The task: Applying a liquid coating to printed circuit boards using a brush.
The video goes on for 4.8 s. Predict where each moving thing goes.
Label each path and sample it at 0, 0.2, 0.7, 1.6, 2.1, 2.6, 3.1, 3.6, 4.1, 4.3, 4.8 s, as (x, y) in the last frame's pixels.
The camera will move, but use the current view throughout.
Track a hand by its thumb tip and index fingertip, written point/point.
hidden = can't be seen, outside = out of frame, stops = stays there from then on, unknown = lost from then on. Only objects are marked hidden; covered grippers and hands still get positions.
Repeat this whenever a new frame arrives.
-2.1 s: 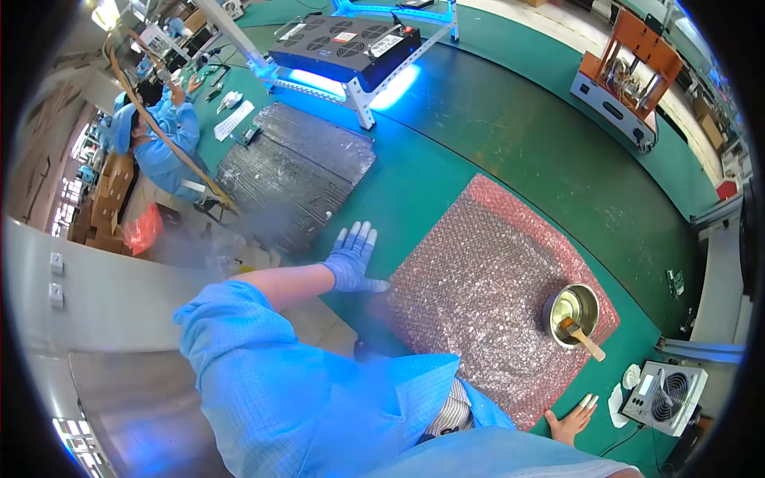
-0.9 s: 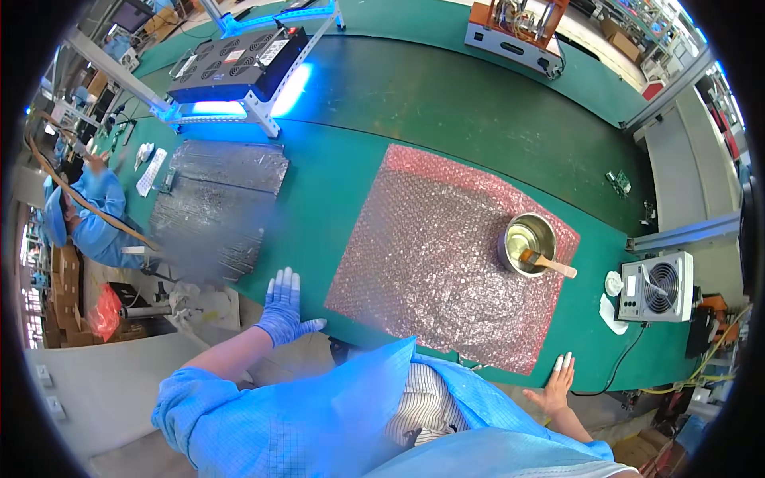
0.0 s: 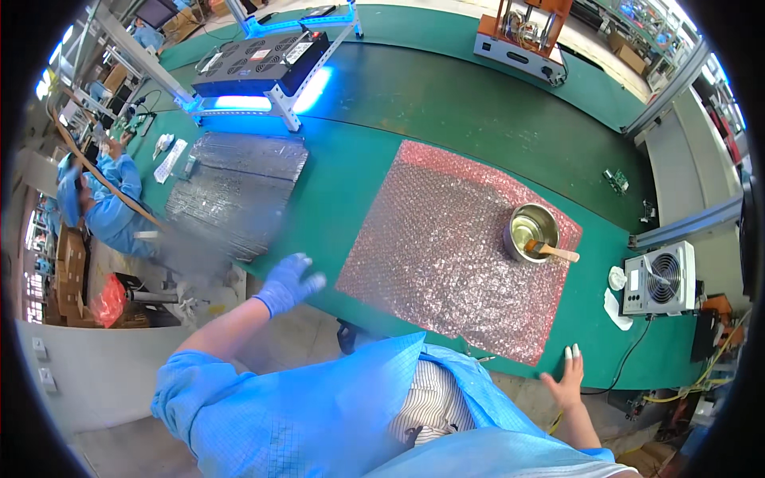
left hand: (320, 287)/(301, 250) (312, 281)/(292, 248) (318, 327)/(296, 279) (316, 327)/(298, 278) (270, 251)/(269, 262) (295, 235)/(289, 222) (305, 217)/(297, 229) (301, 204)/(286, 182) (315, 218)/(319, 232) (321, 213)/(321, 217) (308, 201)/(306, 199)
right hand: (542, 378)/(574, 346) (545, 372)/(575, 344) (519, 395)/(556, 360) (520, 393)/(555, 360) (559, 386)/(563, 388) (554, 363)/(567, 356) (566, 347)/(571, 349) (580, 334)/(602, 319) (569, 327)/(570, 328) (568, 326)/(577, 320) (585, 321)/(592, 324)

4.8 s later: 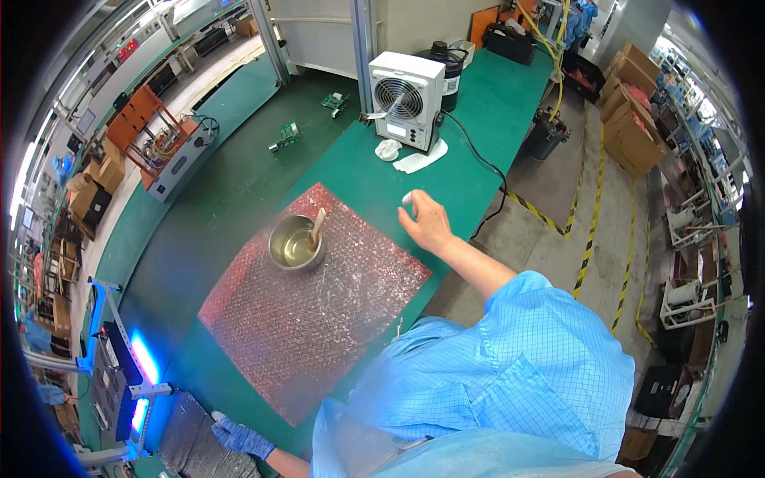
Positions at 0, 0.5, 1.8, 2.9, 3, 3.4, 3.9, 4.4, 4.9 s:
left hand: (219, 414)/(220, 414) (223, 400)/(221, 400) (219, 407)/(199, 421) (220, 407)/(206, 421) (221, 410)/(218, 418) (218, 414)/(230, 412) (227, 399)/(214, 409) (200, 382)/(214, 384) (224, 211)/(217, 213)
right hand: (402, 211)/(409, 202) (384, 233)/(392, 228) (381, 223)/(378, 187) (379, 210)/(378, 183) (381, 208)/(384, 191) (391, 197)/(411, 205) (383, 213)/(381, 191) (387, 206)/(403, 211) (353, 196)/(349, 171)

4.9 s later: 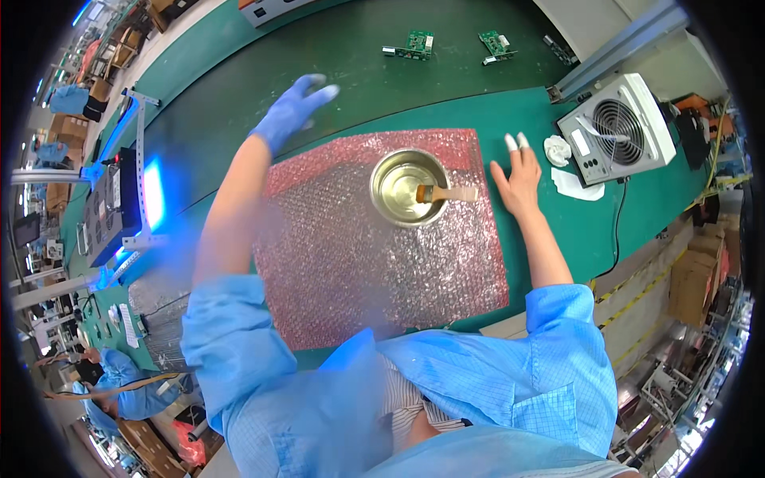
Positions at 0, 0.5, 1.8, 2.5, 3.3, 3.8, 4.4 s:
wooden-handled brush: (447, 194) (447, 194) (471, 186) (466, 189) (402, 230) (372, 244) (388, 257)
green circuit board: (415, 47) (414, 54) (274, 256) (308, 246) (338, 267) (342, 277) (327, 254)
left hand: (334, 90)/(320, 80) (402, 53)/(393, 58) (258, 262)/(264, 252) (283, 245)/(287, 236) (314, 228)/(330, 212) (323, 233)/(335, 217) (309, 222)/(315, 209)
right hand: (494, 167)/(509, 140) (491, 171)/(502, 146) (499, 159)/(494, 164) (488, 177)/(486, 175) (439, 221)/(430, 203) (395, 234)/(390, 217) (409, 251)/(406, 236)

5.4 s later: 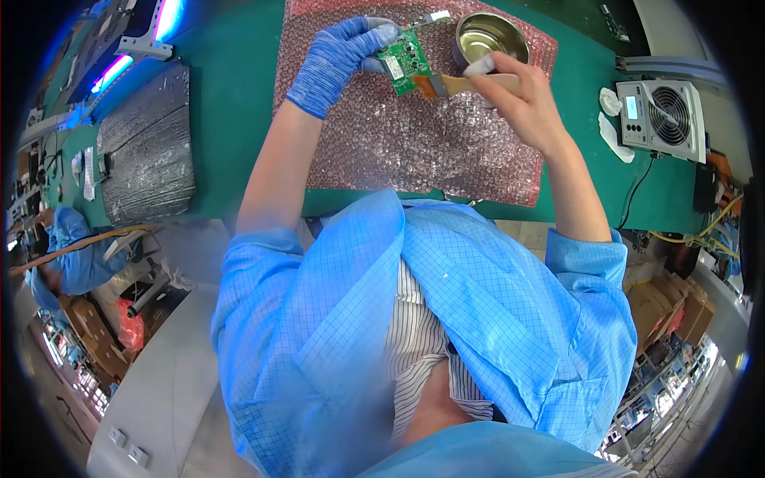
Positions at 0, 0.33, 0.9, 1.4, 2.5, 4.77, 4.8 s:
wooden-handled brush: (464, 85) (470, 66) (474, 42) (452, 61) outside (487, 59) (485, 60)
green circuit board: (404, 60) (406, 51) (397, 25) (391, 8) outside hidden hidden
left hand: (388, 32)/(390, 26) (384, 26)/(389, 18) (359, 17)/(358, 8) (355, 2)/outside outside (418, 44)/(425, 41) (419, 45)/(426, 41)
right hand: (476, 75)/(472, 67) (491, 64)/(483, 62) (488, 47)/(485, 44) (470, 54)/(465, 52) outside (510, 65)/(502, 50) (507, 66)/(499, 51)

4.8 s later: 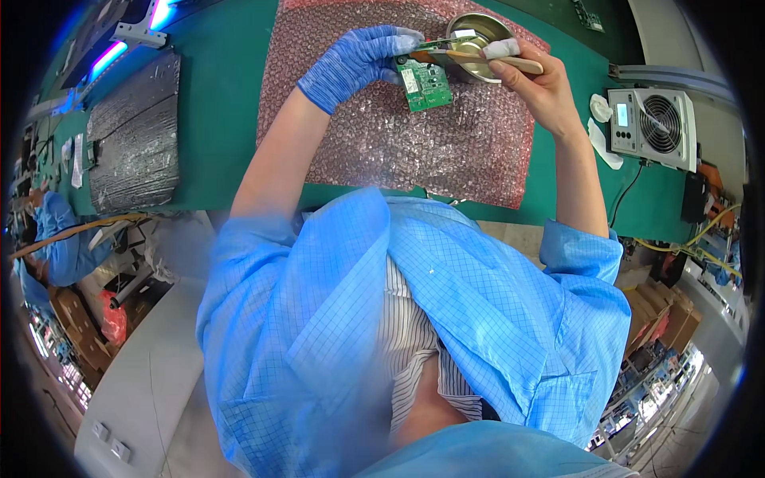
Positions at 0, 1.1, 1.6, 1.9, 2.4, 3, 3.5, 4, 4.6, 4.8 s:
wooden-handled brush: (473, 59) (467, 55) (464, 57) (480, 69) (475, 66) (464, 59) (457, 52) (568, 20) outside outside
green circuit board: (424, 82) (412, 60) (414, 61) (405, 56) (399, 39) (403, 25) (397, 13) outside outside outside
green circuit board: (589, 18) (589, 18) (589, 18) (589, 18) (589, 18) (589, 18) (589, 18) (589, 18) outside outside
left hand: (407, 42)/(416, 39) (393, 28)/(396, 21) (396, 31)/(399, 22) (386, 30)/(389, 20) (371, 17)/(377, 8) (369, 13)/(364, 2) (366, 2)/outside outside outside outside
right hand: (495, 65)/(488, 50) (479, 61)/(477, 50) (477, 65)/(474, 55) (495, 66)/(490, 56) (496, 68)/(491, 61) (476, 59)/(477, 55) (481, 54)/(478, 49) (561, 18)/(565, 21) (563, 5)/outside outside

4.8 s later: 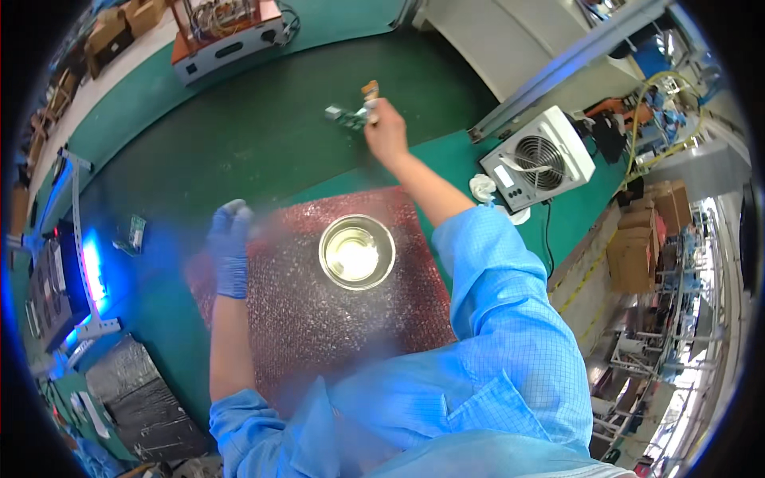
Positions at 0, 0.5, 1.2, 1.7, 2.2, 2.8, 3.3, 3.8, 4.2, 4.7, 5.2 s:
wooden-handled brush: (371, 102) (268, 238) (382, 228) (410, 228) (373, 280) (352, 299) (342, 315) (341, 315) (352, 297) (356, 298) (336, 298)
green circuit board: (350, 117) (278, 266) (262, 334) (286, 344) (317, 385) (327, 401) (324, 386) (324, 387) (319, 385) (307, 362) (297, 365)
left hand: (243, 211)/(239, 204) (249, 247)/(257, 235) (242, 321)/(235, 303) (257, 324)/(258, 305) (281, 306)/(288, 285) (298, 312)/(300, 290) (293, 307)/(291, 286) (294, 307)/(292, 286) (288, 312)/(288, 288) (276, 308)/(271, 287) (266, 312)/(257, 293)
right hand: (373, 118)/(373, 108) (282, 270)/(279, 255) (389, 216)/(391, 217) (423, 216)/(421, 214) (401, 274)/(388, 258) (367, 294)/(360, 283) (356, 313)/(346, 301) (353, 319)/(345, 304) (371, 292)/(360, 284) (374, 300)/(364, 291) (356, 299)/(349, 287)

